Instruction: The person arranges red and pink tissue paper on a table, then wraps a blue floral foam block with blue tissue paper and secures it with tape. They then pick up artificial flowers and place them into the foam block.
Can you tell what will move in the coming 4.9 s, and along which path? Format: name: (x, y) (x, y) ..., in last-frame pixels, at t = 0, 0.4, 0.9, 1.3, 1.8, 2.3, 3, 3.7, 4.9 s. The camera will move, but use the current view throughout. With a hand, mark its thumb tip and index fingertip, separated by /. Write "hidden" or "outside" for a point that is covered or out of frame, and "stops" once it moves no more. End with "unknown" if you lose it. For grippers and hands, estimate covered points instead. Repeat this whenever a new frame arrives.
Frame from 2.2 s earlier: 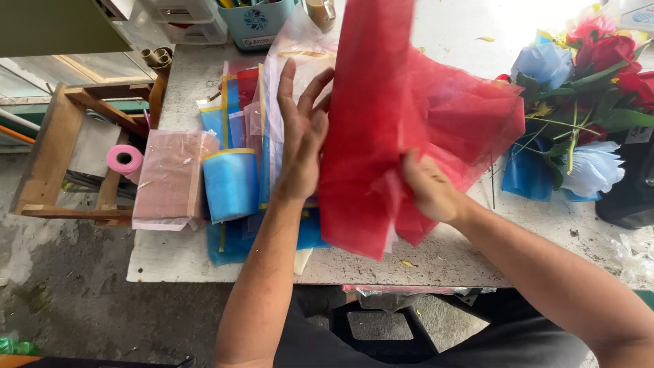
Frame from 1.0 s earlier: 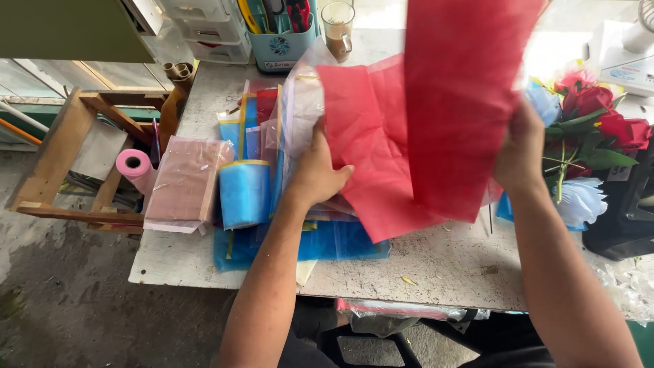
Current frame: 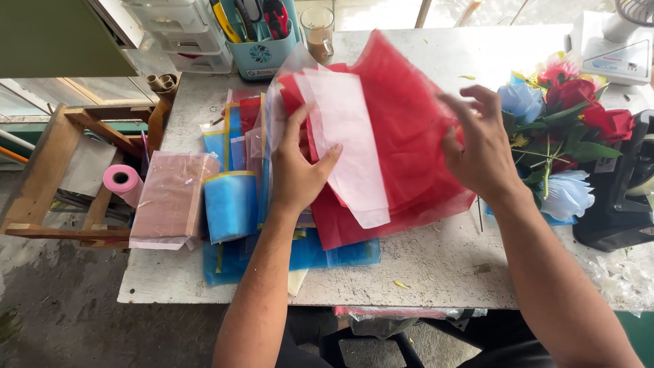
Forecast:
pink tissue paper: (347, 143) (359, 136) (358, 144) (359, 147) (363, 135) (366, 130) (379, 131) (375, 130) (380, 136)
left hand: (341, 142)/(313, 99) (350, 143)/(333, 107) (377, 157)/(319, 101) (344, 136)/(324, 100) (335, 154)/(331, 118) (339, 138)/(308, 106) (356, 140)/(324, 119) (336, 150)/(329, 152) (337, 152)/(336, 148)
right hand: (454, 129)/(442, 97) (367, 222)/(366, 154) (380, 211)/(370, 152) (393, 186)/(389, 179) (437, 144)/(435, 95) (376, 200)/(390, 193) (450, 132)/(439, 103) (425, 150)/(422, 136) (427, 162)/(425, 127)

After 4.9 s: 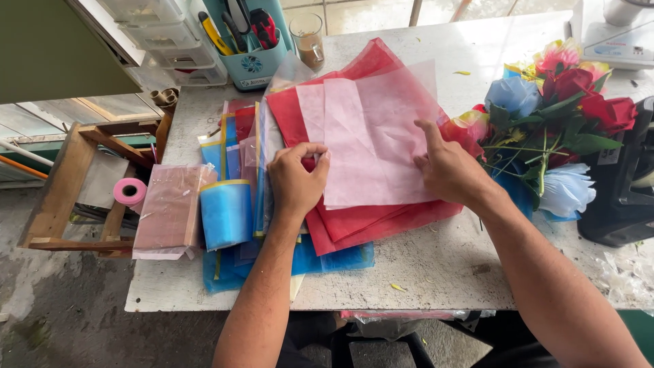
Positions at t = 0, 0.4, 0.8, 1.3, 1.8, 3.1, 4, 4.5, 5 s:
pink tissue paper: (370, 138) (353, 136) (354, 139) (362, 144) (364, 141) (363, 154) stops
small yellow artificial flower on thin stem: hidden hidden hidden hidden hidden (498, 97) (526, 51) (502, 111) (486, 150)
left hand: (327, 156)/(326, 153) (310, 154)/(310, 144) (311, 153)/(309, 145) (323, 164)/(318, 144) (322, 166)/(318, 149) (421, 176)/(378, 173) (404, 176)/(379, 175) stops
right hand: (417, 162)/(414, 126) (407, 159)/(396, 134) (403, 167)/(401, 138) (409, 166)/(405, 131) (446, 125)/(464, 92) (501, 130)/(502, 123) (507, 98)/(510, 94) (542, 109)/(556, 93) (493, 163)/(492, 144)

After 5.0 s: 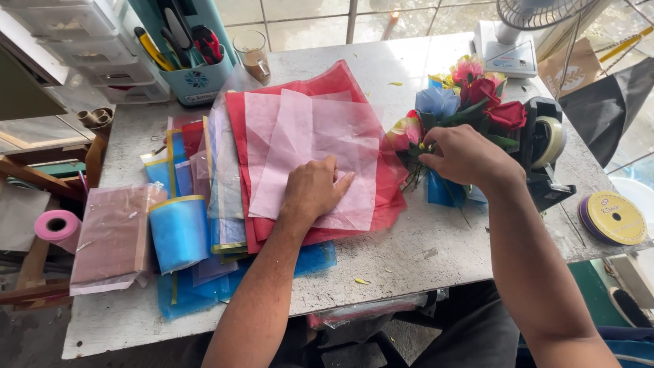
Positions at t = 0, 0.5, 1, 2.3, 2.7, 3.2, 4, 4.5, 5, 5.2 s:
small blue wrapping sheet with gold border: (181, 234) (181, 234) (189, 229) (219, 192) (55, 207) outside (286, 217) (336, 111) (319, 132) (316, 136)
white foam block: hidden hidden hidden (203, 189) (30, 230) outside (276, 219) (316, 117) (300, 126) (296, 124)
left hand: (353, 175)/(332, 181) (321, 153)/(313, 156) (197, 198)/(150, 203) (235, 196)/(149, 161) (27, 196)/outside outside (300, 237)/(268, 191) (340, 128)/(298, 101) (330, 144)/(297, 120) (321, 149)/(296, 118)
right hand: (429, 157)/(426, 142) (319, 169)/(324, 174) (319, 188)/(310, 171) (318, 190)/(310, 175) (317, 189)/(310, 174) (316, 187)/(309, 179) (316, 219)/(286, 196) (341, 151)/(340, 129) (335, 146)/(337, 131) (351, 139)/(355, 134)

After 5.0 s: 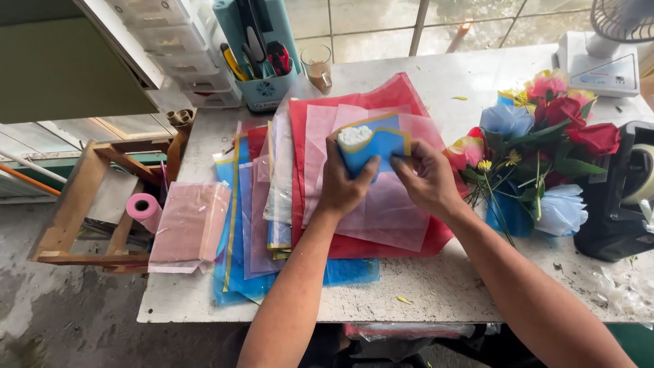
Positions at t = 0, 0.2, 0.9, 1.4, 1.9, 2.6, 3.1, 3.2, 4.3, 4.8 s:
small blue wrapping sheet with gold border: (373, 146) (370, 149) (374, 169) (323, 159) (287, 236) (370, 152) (376, 168) (389, 166) (412, 200) (405, 207)
white foam block: (356, 139) (351, 137) (381, 141) (387, 164) (377, 170) (423, 148) (408, 151) (402, 128) (376, 146) (366, 162)
left hand: (383, 159)/(353, 133) (373, 163)/(352, 131) (367, 148)/(372, 127) (273, 140)/(283, 139) (257, 209)/(251, 198) (358, 137)/(356, 150) (349, 145)/(350, 138) (344, 137)/(356, 130) (392, 171)/(367, 128) (399, 181)/(371, 144)
right hand: (388, 160)/(391, 146) (405, 155)/(410, 150) (397, 154)/(381, 169) (383, 170)/(400, 135) (379, 178)/(388, 136) (436, 137)/(404, 131) (420, 154)/(394, 154) (410, 154)/(392, 154) (384, 177)/(382, 129) (379, 174)/(382, 150)

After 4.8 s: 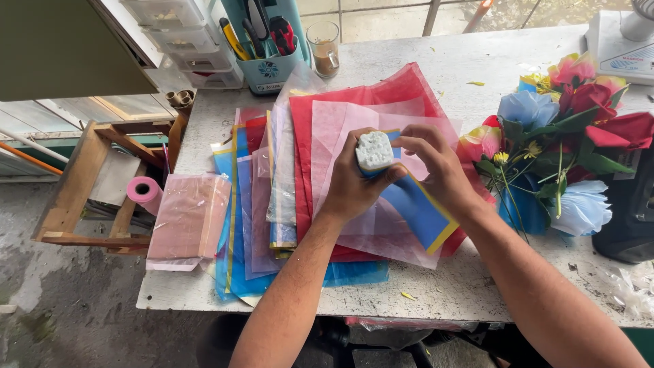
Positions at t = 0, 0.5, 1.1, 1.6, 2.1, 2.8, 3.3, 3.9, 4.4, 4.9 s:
small blue wrapping sheet with gold border: (414, 202) (368, 157) (391, 160) (395, 164) (396, 167) (405, 170) (381, 170) (390, 143) (401, 162) (401, 165)
white foam block: (374, 152) (346, 137) (356, 139) (360, 144) (362, 154) (368, 163) (344, 151) (359, 157) (371, 161) (377, 177)
left hand: (409, 175)/(380, 134) (373, 145)/(343, 119) (396, 162)/(359, 126) (395, 155)/(370, 129) (394, 155)/(382, 143) (398, 169)/(377, 116) (363, 140)/(354, 131) (353, 140)/(365, 117) (393, 159)/(365, 112) (407, 173)/(374, 134)
right hand: (388, 166)/(392, 140) (402, 237)/(380, 150) (404, 161)/(399, 156) (400, 157)/(387, 154) (398, 154)/(392, 158) (414, 143)/(415, 158) (416, 137)/(438, 108) (414, 165)/(417, 128) (435, 144)/(419, 121) (415, 150)/(409, 129)

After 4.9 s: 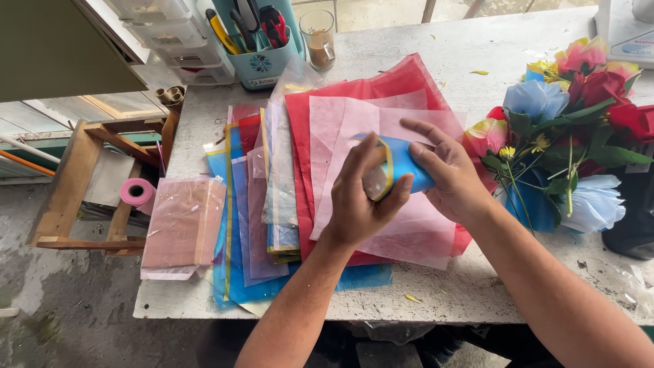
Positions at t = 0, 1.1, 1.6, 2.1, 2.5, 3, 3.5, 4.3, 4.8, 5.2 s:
small blue wrapping sheet with gold border: (402, 166) (410, 138) (414, 135) (412, 143) (405, 152) (400, 147) (403, 160) (417, 191) stops
white foam block: (376, 178) (365, 156) (360, 152) (361, 137) (366, 135) (361, 118) (360, 122) (387, 137) (395, 142) (395, 145)
left hand: (409, 176)/(373, 135) (406, 174)/(368, 128) (402, 177)/(333, 105) (390, 155)/(365, 116) (390, 154)/(366, 111) (369, 141)/(362, 118) (356, 142)/(361, 118) (378, 154)/(373, 113) (384, 156)/(386, 129) (386, 155)/(387, 132)
right hand: (416, 148)/(408, 125) (421, 149)/(412, 150) (410, 163)/(411, 149) (397, 154)/(397, 153) (402, 143)/(399, 144) (424, 179)/(420, 158) (372, 193)/(370, 164) (409, 170)/(421, 125) (405, 155)/(408, 148) (409, 156)/(409, 154)

